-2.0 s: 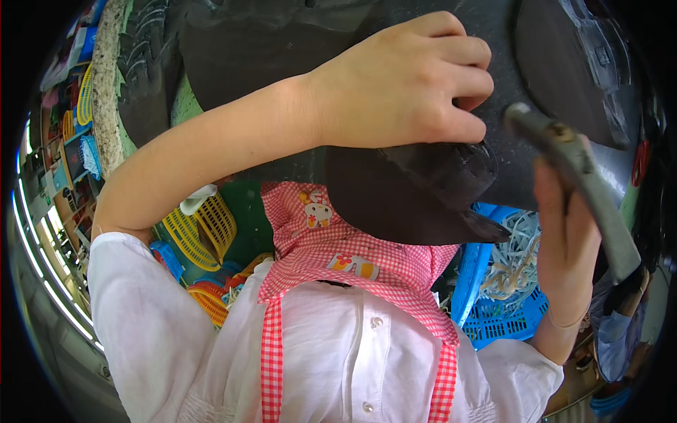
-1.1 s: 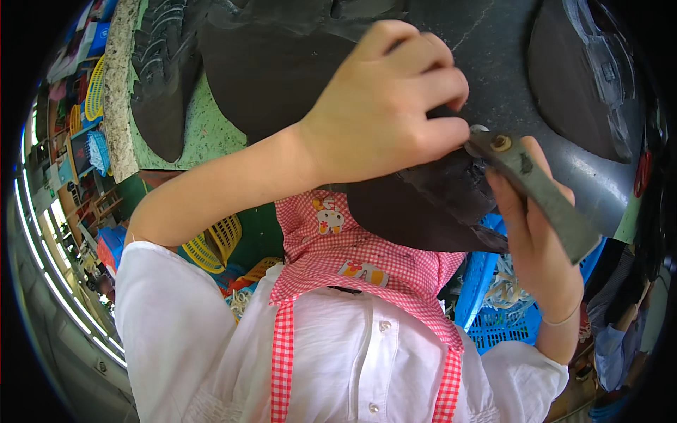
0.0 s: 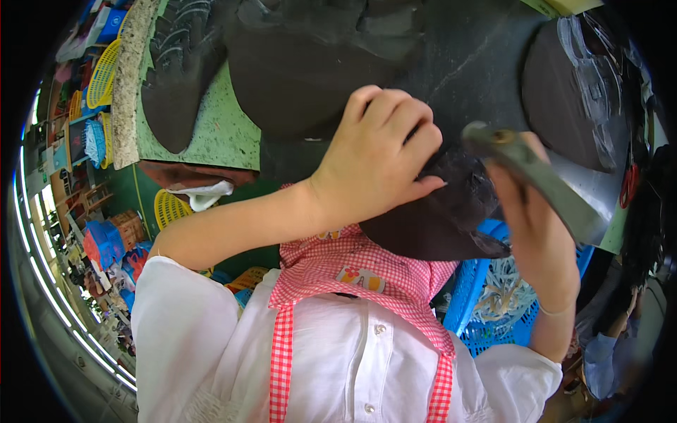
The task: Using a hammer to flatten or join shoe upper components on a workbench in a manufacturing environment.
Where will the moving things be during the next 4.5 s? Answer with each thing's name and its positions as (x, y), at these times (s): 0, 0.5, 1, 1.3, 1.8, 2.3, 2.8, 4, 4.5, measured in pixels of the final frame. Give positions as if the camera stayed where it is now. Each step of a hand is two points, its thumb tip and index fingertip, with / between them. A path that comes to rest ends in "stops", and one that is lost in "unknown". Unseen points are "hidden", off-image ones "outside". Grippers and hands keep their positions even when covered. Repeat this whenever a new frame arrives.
metal hammer with wooden handle: (524, 161) (633, 156) (587, 172) (583, 172) (632, 180) (519, 233) (515, 228) (529, 205) (509, 206)
dark brown shoe upper: (434, 214) (316, 66) stops
dark brown shoe upper: (571, 93) (571, 93) (471, 195) (455, 190) (452, 250) (443, 212) (443, 214) (442, 213) (436, 214)
left hand: (421, 186)/(440, 144) (278, 2)/outside (513, 197)/(533, 144) (487, 165)/(530, 162) (484, 207)/(490, 199) (463, 179)/(468, 169) (459, 179)/(459, 174) (436, 188)/(443, 182) (431, 183)/(442, 174)
right hand: (487, 172)/(493, 159) (620, 114)/(629, 125) (551, 168)/(565, 165) (549, 169)/(559, 157) (622, 169)/(623, 151) (496, 241)/(501, 234) (497, 229)/(513, 224) (501, 213)/(502, 206) (483, 221)/(491, 182)

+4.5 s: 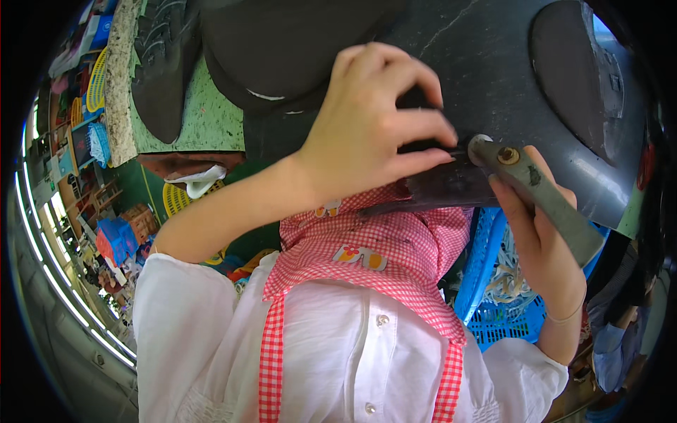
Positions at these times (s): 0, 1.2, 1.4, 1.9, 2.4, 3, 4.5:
metal hammer with wooden handle: (526, 178) (553, 187) (591, 176) (562, 149) (533, 152) (534, 131) (633, 160)
dark brown shoe upper: (444, 185) (434, 176) (437, 183) (440, 181) (446, 179) (463, 189) (280, 49)
left hand: (437, 151)/(448, 139) (489, 117)/(491, 106) (479, 130)/(480, 120) (462, 124)/(465, 116) (437, 118)/(448, 106) (447, 130)/(445, 122) outside
right hand: (497, 195)/(504, 148) (527, 199)/(531, 181) (555, 186)/(558, 175) (534, 171)/(542, 127) (508, 172)/(506, 140) (505, 156)/(509, 106) (628, 122)/(637, 123)

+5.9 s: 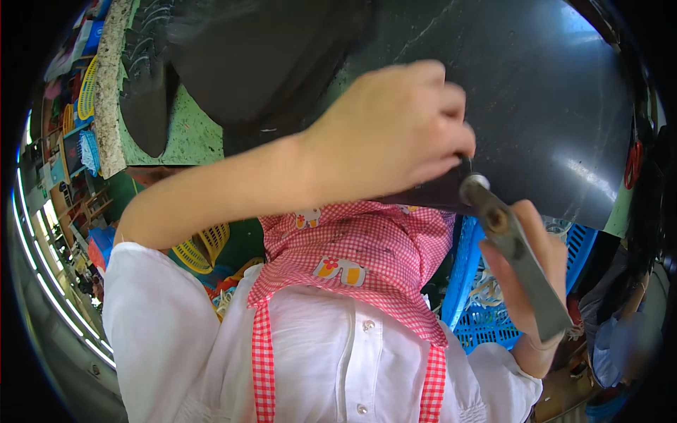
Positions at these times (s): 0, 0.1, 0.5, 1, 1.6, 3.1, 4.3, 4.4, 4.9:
metal hammer with wooden handle: (508, 241) (508, 228) (561, 210) (529, 195) (528, 185) (512, 170) (540, 154) (514, 170) (527, 152)
dark brown shoe upper: (428, 192) (425, 199) (428, 194) (431, 199) (432, 197) (419, 189) (405, 197) (406, 197) (408, 203)
left hand: (445, 159)/(465, 147) (452, 152)/(460, 142) (456, 150)/(451, 133) (438, 154)/(436, 143) (415, 160)/(425, 151) (389, 159)/(397, 152) (433, 117)/(437, 106) (427, 118)/(420, 104) (413, 141)/(420, 129)
right hand: (490, 236)/(501, 232) (475, 230)/(491, 222) (520, 202)/(521, 194) (491, 188)/(500, 177) (487, 180)/(492, 171) (481, 183)/(486, 168) (500, 159)/(507, 151) (483, 166)/(490, 156) (490, 151)/(496, 147)

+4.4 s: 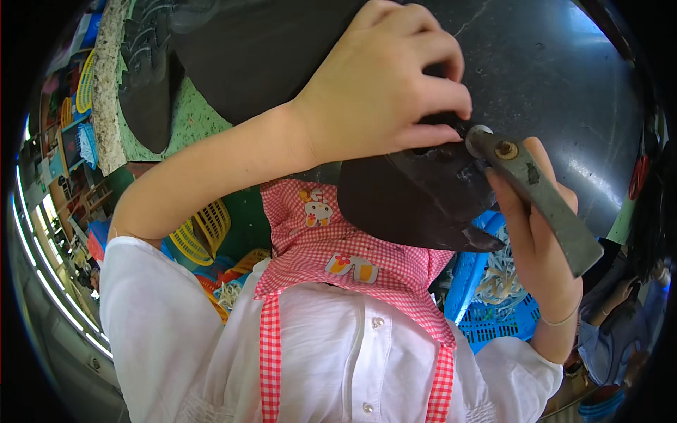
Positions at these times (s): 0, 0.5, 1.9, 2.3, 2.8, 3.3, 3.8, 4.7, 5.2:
metal hammer with wooden handle: (524, 174) (537, 158) (586, 159) (586, 159) (586, 159) (586, 159) (586, 159) (578, 165) (610, 189)
dark brown shoe upper: (418, 199) (418, 204) (239, 31) (239, 31) (239, 31) (239, 31) (230, 25) (216, 17) (207, 38)
long nested stack of shoe uppers: (148, 61) (148, 61) outside outside outside outside (509, 16) (588, 85) (588, 85)
fanned pile of dark shoe uppers: (270, 60) (270, 60) (270, 60) (270, 60) (270, 60) (270, 60) (270, 60) (254, 3) (250, 38)
dark brown shoe upper: hidden hidden (194, 93) (203, 97) (208, 87) (129, 94) (328, 86) (507, 42) (501, 51)
left hand: (445, 123)/(440, 110) (428, 144)/(437, 133) (154, 53)/(149, 63) (139, 40)/(138, 42) (163, 11)/(165, 13) (88, 57)/(90, 51) unknown
right hand: (499, 176)/(506, 166) (507, 161)/(512, 157) unknown

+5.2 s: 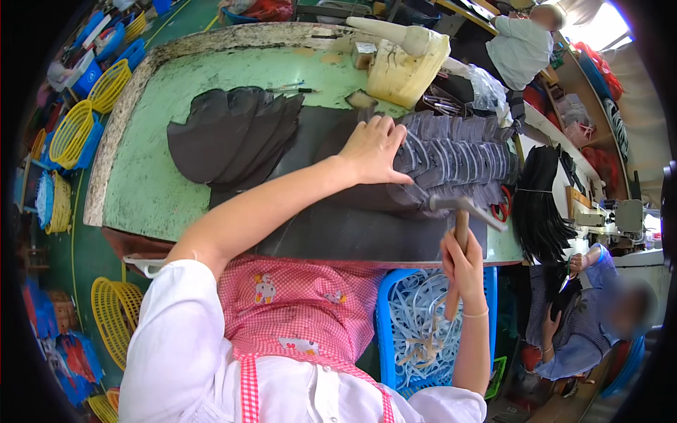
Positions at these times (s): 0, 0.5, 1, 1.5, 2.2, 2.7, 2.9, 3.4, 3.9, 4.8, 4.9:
metal hammer with wooden handle: (462, 222) (440, 154) (444, 154) (486, 204) (390, 257) (381, 250) (374, 257) (378, 235) (382, 226) (365, 254) (377, 236)
dark brown shoe upper: (370, 174) (386, 181) (379, 180) (345, 282) (328, 269) (325, 269) (323, 270) (322, 270) (331, 269) (323, 270) (326, 269)
left hand: (407, 172)/(400, 137) (397, 157)/(410, 139) (383, 142)/(405, 142) (361, 213)/(365, 213) (338, 234)/(338, 228) (325, 234)/(330, 226) (325, 239)/(331, 233) (314, 246)/(320, 236) (315, 250)/(318, 242) (304, 254)/(310, 247) (307, 247)/(312, 238)
right hand: (445, 235)/(449, 241) (423, 170)/(437, 162) (431, 161)/(440, 159) (486, 202)/(478, 212) (372, 273)/(375, 266) (364, 262)/(371, 254) (363, 267)/(370, 257) (363, 245)/(368, 238) (362, 235)/(364, 228) (351, 272)/(346, 252) (361, 256)/(358, 237)

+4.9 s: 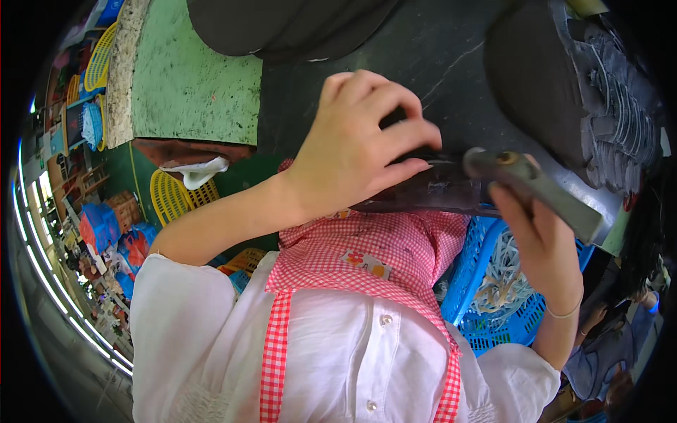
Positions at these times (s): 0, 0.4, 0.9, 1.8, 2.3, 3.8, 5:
metal hammer with wooden handle: (524, 178) (529, 218) (549, 204) (554, 174) (529, 161) (565, 173) (624, 203)
dark brown shoe upper: (434, 190) (432, 192) (440, 193) (456, 192) (453, 194) (453, 203) (337, 6)
left hand: (414, 157)/(425, 148) (476, 145)/(483, 135) (466, 148)/(477, 142) (447, 148)/(458, 142) (431, 154)/(442, 142) (458, 154)/(466, 145) outside
right hand: (495, 200)/(499, 170) (505, 222)/(518, 221) (526, 214)/(529, 199) (529, 176)/(541, 169) (504, 179)/(509, 162) (535, 177)/(538, 171) (615, 185)/(612, 175)

